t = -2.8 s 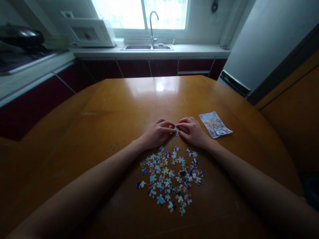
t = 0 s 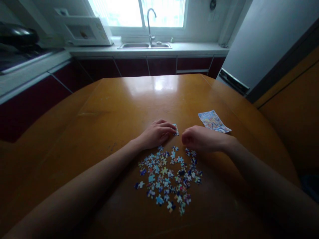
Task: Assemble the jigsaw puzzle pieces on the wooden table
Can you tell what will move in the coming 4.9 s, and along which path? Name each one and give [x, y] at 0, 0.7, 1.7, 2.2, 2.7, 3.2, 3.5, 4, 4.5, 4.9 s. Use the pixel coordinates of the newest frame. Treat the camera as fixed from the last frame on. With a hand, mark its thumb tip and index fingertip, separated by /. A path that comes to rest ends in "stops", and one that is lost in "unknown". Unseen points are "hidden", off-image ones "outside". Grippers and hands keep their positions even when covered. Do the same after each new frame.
blue and purple puzzle piece: hidden hidden hidden hidden [177, 145] [177, 136] stops
right hand: [190, 145]/[187, 149] [193, 163]/[192, 167] [190, 160]/[187, 162] [191, 161]/[189, 164] [186, 153]/[185, 157] [179, 136]/[178, 136] [179, 136]/[178, 139] [179, 130]/[178, 128] [176, 133]/[177, 128] [178, 128]/[178, 128]

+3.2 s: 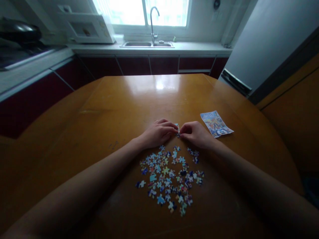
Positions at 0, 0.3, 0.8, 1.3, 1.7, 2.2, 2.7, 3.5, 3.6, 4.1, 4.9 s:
right hand: [181, 135]/[180, 136] [181, 136]/[180, 138] [181, 130]/[180, 128] [178, 133]/[179, 127] [180, 128]/[180, 128] [178, 132]/[178, 128] [179, 130]/[178, 128] [178, 132]/[178, 128] [178, 132]/[178, 128] [178, 132]/[177, 129] [178, 131]/[178, 125]

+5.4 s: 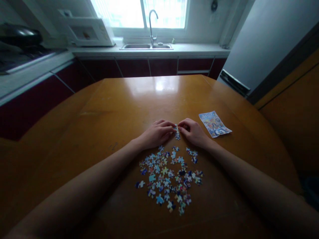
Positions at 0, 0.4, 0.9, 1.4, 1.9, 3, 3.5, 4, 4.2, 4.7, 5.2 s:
light blue puzzle piece: [174, 161] [174, 161] [173, 162] [173, 163] [180, 136] [177, 141] stops
left hand: [171, 133]/[177, 133] [172, 134]/[176, 134] [172, 134]/[177, 134] [172, 134]/[177, 134] [171, 134]/[177, 134] [172, 134]/[177, 134] [171, 134]/[177, 134] [171, 134]/[177, 133] [172, 134]/[177, 133] [177, 145]/[179, 145] [175, 138]/[177, 138]
right hand: [180, 128]/[178, 128] [177, 134]/[176, 134] [178, 159]/[178, 162] [178, 162]/[179, 166] [184, 135]/[182, 137] [180, 142]/[179, 143] [179, 136]/[177, 138] [179, 136]/[174, 126] [178, 136]/[172, 127] [178, 137]/[174, 127] [179, 130]/[175, 129]

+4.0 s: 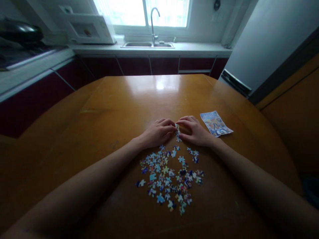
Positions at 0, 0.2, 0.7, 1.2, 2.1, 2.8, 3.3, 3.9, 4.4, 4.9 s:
left hand: [172, 133]/[178, 132] [173, 133]/[178, 132] [178, 144]/[180, 144] [176, 137]/[178, 137] [175, 135]/[179, 135] [174, 134]/[180, 134] [173, 132]/[179, 133] stops
right hand: [179, 135]/[175, 125] [179, 136]/[173, 126] [179, 136]/[175, 126] [180, 130]/[176, 129] [182, 128]/[177, 129] [181, 129]/[176, 131] [182, 130]/[177, 131] [182, 130]/[177, 134] [182, 129]/[177, 132] [184, 128]/[178, 130]

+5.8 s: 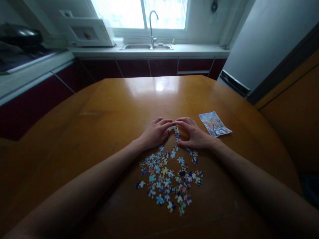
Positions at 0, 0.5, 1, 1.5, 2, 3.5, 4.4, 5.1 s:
joined strip of puzzle pieces: [177, 133] [176, 127] stops
light blue puzzle piece: [178, 139] [177, 133] [177, 133] [175, 133] [177, 131] [177, 134] stops
left hand: [169, 131]/[177, 124] [168, 127]/[173, 123] [169, 126]/[172, 124] [171, 130]/[177, 121] [173, 133]/[179, 127] [169, 126]/[169, 129] stops
right hand: [179, 143]/[171, 124] [177, 136]/[174, 120] [188, 122]/[182, 121] [178, 132]/[177, 126] [177, 134]/[177, 125] [183, 126]/[180, 126] stops

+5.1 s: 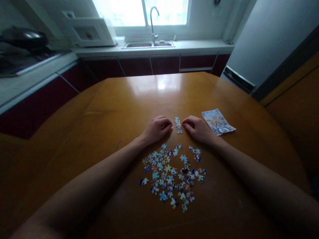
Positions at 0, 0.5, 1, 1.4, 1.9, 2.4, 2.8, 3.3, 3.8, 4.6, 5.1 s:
pale multicolored puzzle piece: hidden hidden hidden hidden hidden hidden hidden hidden [166, 154] [161, 148] [157, 142]
left hand: [171, 126]/[171, 128] [171, 126]/[171, 128] [171, 125]/[171, 128] [170, 126]/[172, 128] [171, 127]/[172, 128] [171, 127]/[172, 128] [171, 127]/[172, 129] [174, 132]/[173, 133] [169, 157]/[171, 154] [164, 151]/[159, 148] [157, 143]/[154, 142]

